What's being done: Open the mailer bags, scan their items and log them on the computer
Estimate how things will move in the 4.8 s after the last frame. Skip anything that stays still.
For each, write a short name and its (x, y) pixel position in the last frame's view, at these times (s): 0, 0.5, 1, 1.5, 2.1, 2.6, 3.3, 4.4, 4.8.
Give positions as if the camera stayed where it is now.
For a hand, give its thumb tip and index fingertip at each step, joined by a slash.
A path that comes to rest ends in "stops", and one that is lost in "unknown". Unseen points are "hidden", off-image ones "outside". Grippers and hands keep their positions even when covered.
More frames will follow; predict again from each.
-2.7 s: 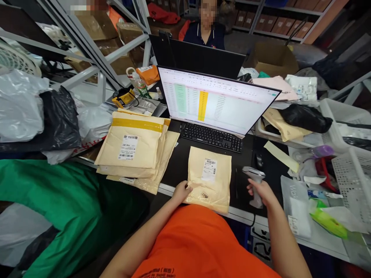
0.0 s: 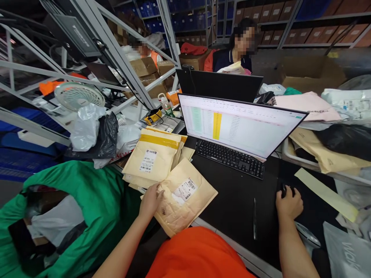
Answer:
yellow padded mailer with dark mark: (183, 197) (183, 197) (185, 196) (218, 200) (216, 200) (214, 199) (200, 190) (191, 195) (199, 193)
slim black utility knife: (254, 219) (254, 219) (254, 219) (274, 211) (257, 177) (244, 198) (260, 215) stops
left hand: (162, 189)/(160, 184) (163, 193)/(159, 190) (164, 195)/(165, 199) (194, 199)/(195, 203) (191, 208)/(190, 214) (191, 203)/(190, 208) (190, 185)/(184, 176) (168, 173)/(168, 177) (187, 176)/(185, 173)
right hand: (280, 192)/(286, 186) (280, 192)/(286, 187) (267, 205)/(273, 204) (269, 219)/(270, 215) (269, 186)/(259, 175) (242, 203)/(240, 193) (196, 219)/(192, 202) (199, 224)/(206, 227) (200, 225)/(206, 225)

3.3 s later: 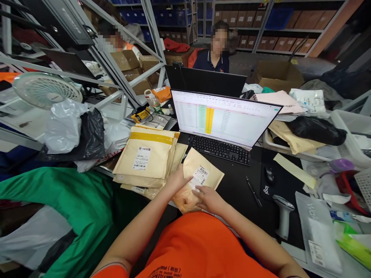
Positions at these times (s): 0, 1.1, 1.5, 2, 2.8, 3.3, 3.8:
yellow padded mailer with dark mark: (197, 181) (190, 186) (198, 183) (199, 182) (225, 192) (217, 188) (212, 190)
item in translucent white bag: hidden (189, 192) (189, 192) (189, 192) (189, 192) (189, 192) (208, 195)
left hand: (189, 176)/(181, 169) (166, 168)/(165, 172) (185, 169)/(183, 166) (182, 184)/(179, 173) (196, 167)/(194, 169) (186, 168)/(190, 172) (184, 173)/(186, 178)
right hand: (198, 206)/(192, 192) (202, 209)/(208, 210) (203, 208)/(208, 208) (194, 182)/(188, 179) (222, 190)/(230, 200) (215, 184)/(218, 190) (196, 189)/(197, 189)

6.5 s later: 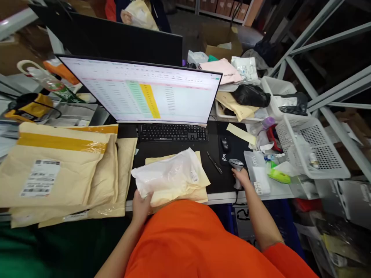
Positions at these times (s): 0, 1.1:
item in translucent white bag: (169, 175) (157, 188)

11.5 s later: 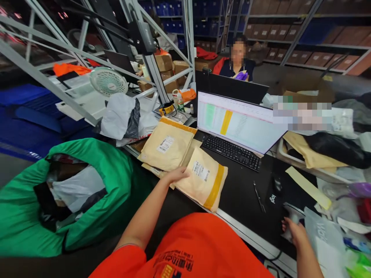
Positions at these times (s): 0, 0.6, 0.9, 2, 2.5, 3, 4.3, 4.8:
gray barcode scanner: (292, 219) (222, 179) (243, 185) hidden hidden hidden (298, 224) (298, 224)
left hand: (190, 176)/(190, 175) (190, 174)/(192, 167) (190, 177)/(188, 166) (162, 165)/(154, 160) unknown
right hand: (280, 209)/(283, 211) (221, 191)/(221, 188) (244, 192)/(244, 188) unknown

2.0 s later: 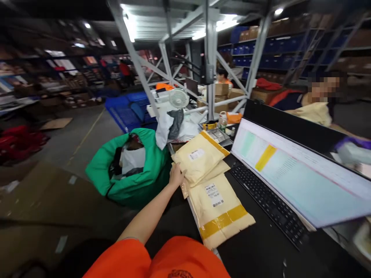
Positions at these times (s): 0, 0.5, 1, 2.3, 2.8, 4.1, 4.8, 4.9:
padded mailer with yellow tape: (219, 207) (219, 207) (219, 207) (220, 207) (222, 205) (221, 195) (226, 202) (226, 201)
black computer mouse: outside outside outside outside outside (303, 254) stops
slim black utility knife: (284, 269) (284, 269) (284, 269) (284, 269) (284, 269) (275, 246) (271, 233) (241, 226)

